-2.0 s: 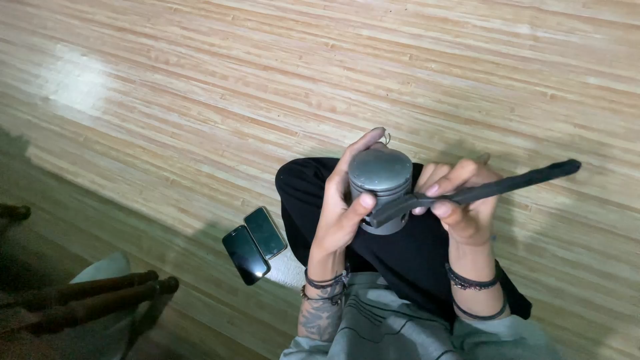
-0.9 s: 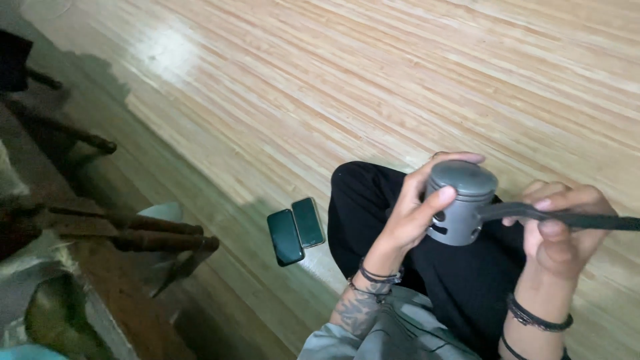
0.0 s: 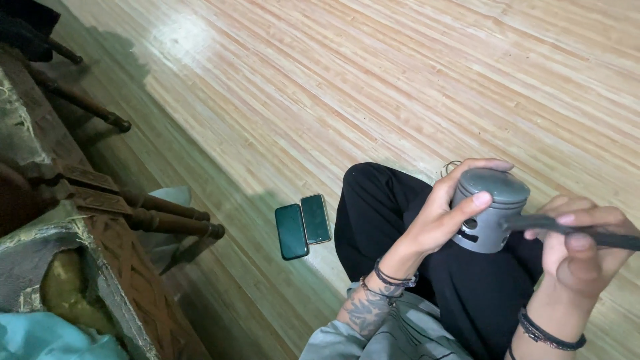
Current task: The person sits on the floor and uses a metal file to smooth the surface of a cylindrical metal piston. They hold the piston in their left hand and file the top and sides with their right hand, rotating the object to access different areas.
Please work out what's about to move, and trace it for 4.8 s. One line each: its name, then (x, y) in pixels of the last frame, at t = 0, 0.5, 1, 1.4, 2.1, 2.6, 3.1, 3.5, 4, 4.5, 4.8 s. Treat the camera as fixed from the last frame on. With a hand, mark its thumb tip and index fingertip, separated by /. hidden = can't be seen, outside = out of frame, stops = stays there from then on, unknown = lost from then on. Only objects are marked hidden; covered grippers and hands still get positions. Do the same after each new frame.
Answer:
gray metal piston: (489, 209) (489, 210) (489, 209) (491, 211) (486, 211) (484, 209) (485, 210) (486, 209) (501, 230) (507, 239) (505, 240)
long black angled filing tool: (594, 237) (578, 246) (588, 237) (578, 242) (585, 238) (598, 238) (605, 238) (602, 233) outside (634, 237) (624, 244)
left hand: (490, 194)/(505, 167) (493, 196)/(508, 168) (494, 195)/(507, 167) (494, 198)/(507, 167) (490, 196)/(503, 166) (489, 197)/(502, 162) (488, 199)/(503, 164) (488, 201)/(502, 167) (523, 281)/(517, 182) (535, 279)/(530, 202) (532, 274)/(528, 203)
right hand: (571, 234)/(563, 222) (552, 245)/(534, 241) (564, 234)/(552, 228) (547, 241)/(535, 238) (557, 240)/(543, 230) (559, 239)/(542, 228) (558, 240)/(536, 231) (549, 242)/(527, 235) (625, 224)/(595, 223) (581, 243)/(561, 247) (567, 255)/(548, 257)

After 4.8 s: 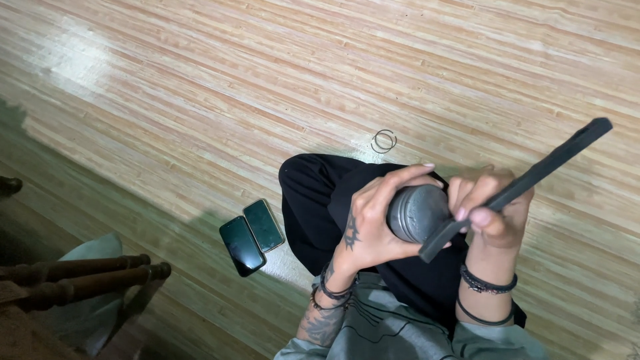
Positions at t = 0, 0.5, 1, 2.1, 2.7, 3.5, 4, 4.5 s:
gray metal piston: (419, 213) (425, 216) (411, 210) (381, 182) (384, 196) (386, 204) (390, 202) (397, 192)
long black angled filing tool: (516, 188) (521, 175) (560, 162) (497, 178) (521, 183) (476, 177) (484, 175) (511, 165)
left hand: (449, 239)/(429, 172) (455, 248)/(429, 165) (445, 245)/(421, 178) (361, 183)/(354, 125) (356, 189)/(380, 142) (370, 227)/(388, 150) (387, 228)/(389, 156) (372, 204)/(384, 146)
right hand: (473, 211)/(461, 216) (474, 184)/(465, 190) (548, 155)/(529, 163) (467, 180)/(465, 150) (512, 191)/(484, 175) (449, 195)/(463, 174) (456, 194)/(473, 174) (476, 177)/(495, 166)

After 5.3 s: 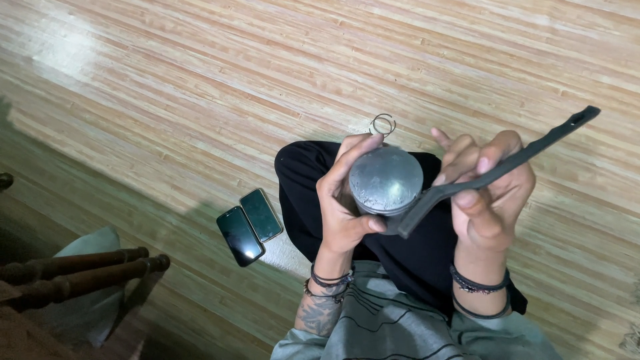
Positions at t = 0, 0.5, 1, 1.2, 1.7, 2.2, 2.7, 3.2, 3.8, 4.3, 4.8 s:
gray metal piston: (386, 186) (387, 186) (368, 191) (362, 188) (379, 182) (377, 182) (379, 181) (376, 181) (376, 182) (375, 175) (373, 175)
long black angled filing tool: (499, 170) (516, 150) (544, 125) (536, 127) (492, 159) (505, 162) (510, 160) (505, 170) (499, 182) (506, 180) (519, 172)
left hand: (377, 230)/(381, 141) (390, 234)/(379, 142) (331, 191)/(368, 132) (317, 164)/(364, 134) (367, 184)/(373, 124) (362, 181)/(373, 135) (366, 180)/(373, 133) (362, 181)/(369, 136) (357, 183)/(366, 135) (367, 186)/(360, 135) (355, 183)/(351, 130)
right hand: (456, 191)/(480, 169) (478, 162)/(501, 148) (531, 122)/(529, 124) (523, 124)/(519, 127) (459, 172)/(461, 161) (464, 174)/(462, 177) (465, 171)/(463, 171) (454, 188)/(455, 184) (441, 207)/(441, 202) (444, 203)/(447, 199) (455, 196)/(456, 187)

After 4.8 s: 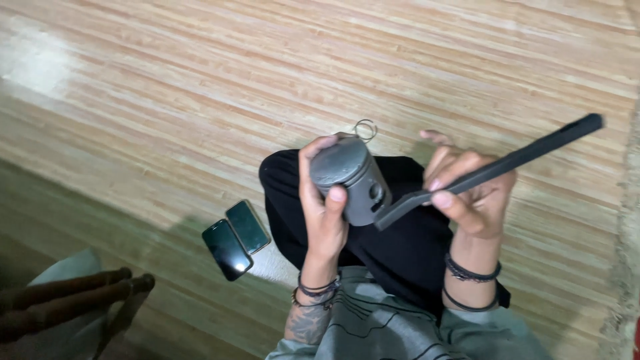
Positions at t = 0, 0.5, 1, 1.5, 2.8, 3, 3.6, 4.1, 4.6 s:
gray metal piston: (351, 181) (354, 179) (354, 179) (352, 179) (346, 192) (343, 196) (342, 194) (346, 198) (350, 201)
long black angled filing tool: (489, 171) (463, 185) (490, 171) (469, 187) (463, 180) (475, 170) (465, 181) (464, 188) (485, 178)
left hand: (333, 190)/(328, 137) (338, 183)/(333, 135) (347, 188)/(332, 139) (362, 200)/(330, 133) (352, 226)/(322, 135) (335, 214)/(316, 143) (311, 204)/(320, 148) (364, 219)/(322, 147) (334, 238)/(336, 154)
right hand: (431, 197)/(432, 189) (402, 213)/(407, 206) (429, 195)/(432, 191) (404, 213)/(410, 211) (419, 211)/(418, 202) (431, 197)/(430, 191) (424, 211)/(422, 200) (414, 224)/(413, 212) (437, 207)/(438, 198)

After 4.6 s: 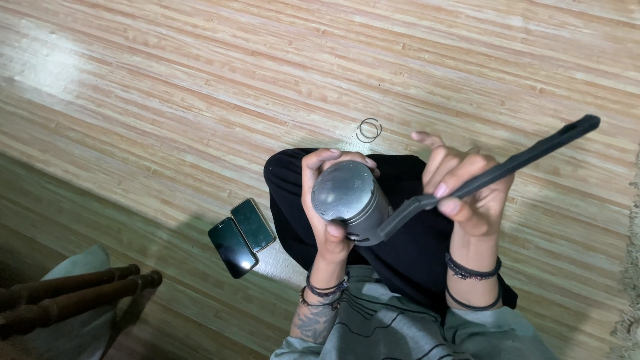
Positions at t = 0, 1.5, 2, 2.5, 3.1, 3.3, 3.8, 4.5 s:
gray metal piston: (351, 201) (360, 199) (366, 194) (379, 190) (372, 198) (372, 193) (368, 195) (363, 200)
long black angled filing tool: (487, 177) (493, 180) (489, 188) (506, 186) (497, 192) (508, 177) (487, 197) (482, 185)
left hand: (335, 237)/(337, 153) (348, 232)/(351, 151) (332, 218)/(354, 145) (368, 213)/(355, 138) (367, 216)/(366, 160) (336, 194)/(355, 140) (350, 226)/(373, 151) (332, 214)/(362, 153)
right hand: (438, 206)/(439, 198) (453, 203)/(451, 191) (438, 212)/(439, 201) (460, 210)/(457, 200) (448, 214)/(450, 200) (457, 192)/(458, 188) (438, 217)/(442, 206) (445, 211)/(440, 199)

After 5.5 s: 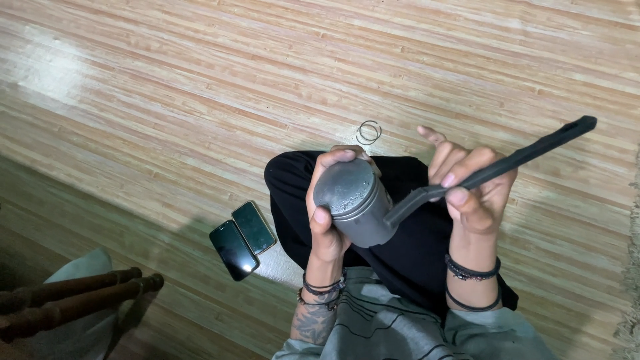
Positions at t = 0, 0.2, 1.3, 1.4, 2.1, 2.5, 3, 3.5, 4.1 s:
gray metal piston: (354, 201) (354, 201) (349, 201) (349, 201) (343, 212) (342, 215) (353, 205) (355, 186) (361, 186)
long black angled filing tool: (490, 171) (471, 194) (478, 189) (465, 200) (460, 190) (477, 181) (476, 198) (495, 178) (509, 175)
left hand: (319, 214)/(355, 156) (319, 215)/(355, 157) (304, 213)/(344, 154) (305, 214)/(344, 155) (297, 225)/(336, 172) (297, 230)/(334, 181) (319, 243)/(337, 156) (337, 212)/(331, 134) (329, 199)/(338, 138)
right hand: (449, 198)/(447, 188) (427, 227)/(427, 216) (432, 221)/(431, 213) (412, 235)/(415, 228) (424, 228)/(420, 218) (439, 217)/(434, 208) (420, 235)/(422, 230) (438, 208)/(438, 198) (450, 198)/(452, 194)

